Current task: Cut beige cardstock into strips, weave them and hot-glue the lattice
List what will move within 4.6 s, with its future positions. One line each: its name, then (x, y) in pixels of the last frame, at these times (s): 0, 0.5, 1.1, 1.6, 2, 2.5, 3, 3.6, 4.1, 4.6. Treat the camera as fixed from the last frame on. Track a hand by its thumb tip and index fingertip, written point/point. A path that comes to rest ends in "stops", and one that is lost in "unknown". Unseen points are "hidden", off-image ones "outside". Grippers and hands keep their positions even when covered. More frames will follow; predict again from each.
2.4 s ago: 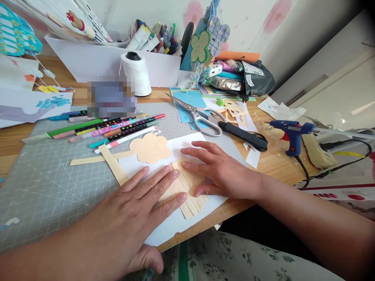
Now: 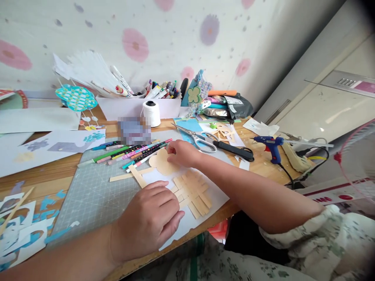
large beige flower cutout: (164, 162) (175, 146) (191, 191) (191, 189) (190, 189) (190, 188) (190, 187) (176, 158) (163, 147) (163, 147)
beige cardstock strip: (139, 179) (139, 179) (139, 179) (139, 179) (139, 179) (139, 179) (139, 179) (139, 179) (141, 185) (185, 176)
left hand: (180, 208)/(179, 216) (179, 206)/(187, 204) (180, 201)/(186, 202) (180, 203)/(185, 202) (179, 207)/(186, 204) (178, 211)/(186, 206) (182, 211)/(186, 203) (194, 256)/(189, 264) (191, 273)/(178, 278) (175, 203)/(186, 204)
right hand: (165, 158)/(167, 152) (184, 147)/(186, 149) (199, 186)/(202, 183) (198, 185)/(201, 185) (199, 185)/(199, 187) (199, 186)/(197, 188) (199, 187)/(198, 187) (182, 151)/(182, 152) (137, 177)/(141, 182) (197, 169)/(194, 173)

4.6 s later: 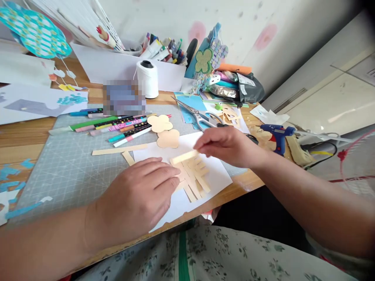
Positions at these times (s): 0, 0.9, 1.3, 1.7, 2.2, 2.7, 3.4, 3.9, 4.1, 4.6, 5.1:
beige cardstock strip: (185, 157) (215, 197) (206, 202) (201, 201) (202, 196) (208, 192) (209, 192) (207, 192) (206, 193) (203, 186) (202, 187)
left hand: (171, 186)/(183, 187) (178, 196)/(186, 186) (180, 201)/(190, 189) (181, 201)/(189, 190) (181, 201)/(190, 191) (180, 211)/(190, 198) (184, 234)/(194, 196) (181, 236)/(195, 196) (183, 237)/(195, 196) (182, 229)/(198, 201) (172, 223)/(197, 203)
right hand: (200, 151)/(196, 154) (221, 189)/(221, 194) (214, 195)/(216, 197) (214, 196)/(216, 200) (212, 188)/(217, 191) (220, 187)/(220, 187) (223, 190)/(218, 197) (224, 192)/(216, 199) (222, 197)/(215, 202) (214, 175)/(214, 178) (223, 183)/(214, 186)

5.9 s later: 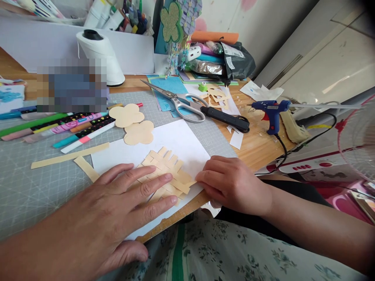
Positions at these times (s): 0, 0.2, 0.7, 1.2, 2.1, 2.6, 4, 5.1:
beige cardstock strip: (180, 189) (180, 189) (179, 190) (183, 191) (184, 191) (183, 190) (178, 188) (173, 192)
left hand: (145, 242)/(175, 206) (147, 240)/(175, 202) (147, 245)/(178, 205) (147, 249)/(176, 207) (150, 248)/(176, 206) (150, 252)/(175, 207) (149, 252)/(175, 205) (147, 221)/(168, 215)
right hand: (202, 179)/(198, 182) (202, 181)/(197, 184) (202, 182)/(198, 188) (194, 171)/(190, 175) (186, 172)/(182, 174) (204, 180)/(198, 185) (196, 170)/(191, 172) (186, 179)/(181, 178)

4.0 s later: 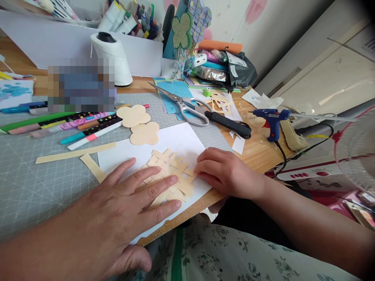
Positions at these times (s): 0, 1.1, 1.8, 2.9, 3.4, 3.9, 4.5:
left hand: (150, 255)/(179, 207) (151, 222)/(171, 217) (152, 228)/(174, 210) (148, 237)/(172, 212) (140, 250)/(172, 213) unknown
right hand: (200, 173)/(194, 175) (191, 181)/(185, 180) (185, 181)/(186, 183) (193, 184)/(176, 156) (190, 181)/(164, 159) (186, 179)/(166, 156) (194, 176)/(176, 156)

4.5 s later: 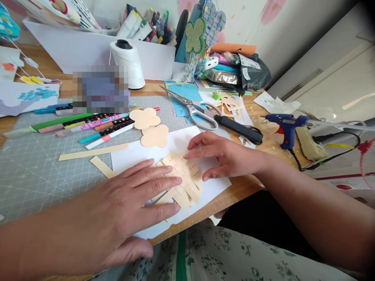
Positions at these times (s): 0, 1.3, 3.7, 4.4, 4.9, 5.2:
woven beige cardstock lattice: (180, 179) (176, 179) (175, 186) (171, 179) stops
right hand: (202, 181)/(184, 160) (201, 181)/(192, 170) (198, 181)/(195, 185) (198, 173)/(191, 175) (198, 174)/(191, 177) (199, 176)/(191, 178)

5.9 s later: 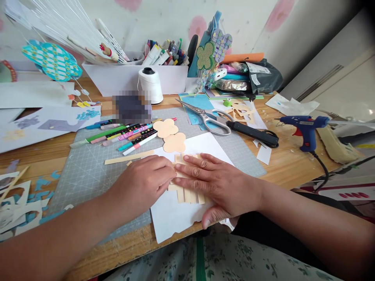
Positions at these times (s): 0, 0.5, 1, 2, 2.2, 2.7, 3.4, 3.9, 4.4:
beige cardstock strip: (129, 163) (129, 163) (145, 183) (138, 184) (142, 181) (135, 183) (202, 190) (217, 165) (218, 153)
left hand: (169, 173)/(171, 182) (169, 174)/(169, 185) (139, 176)/(149, 175) (134, 188)/(137, 181) (130, 188)/(128, 189) (114, 205)/(127, 199) (180, 205)/(185, 195) (172, 178)/(179, 177) (175, 173)/(178, 175)
right hand: (201, 233)/(176, 181) (200, 229)/(175, 181) (211, 211)/(193, 164) (250, 197)/(230, 182) (246, 196)/(227, 184) (231, 207)/(214, 195) (221, 183)/(210, 181) (233, 161)/(226, 161) (230, 148)/(227, 153)

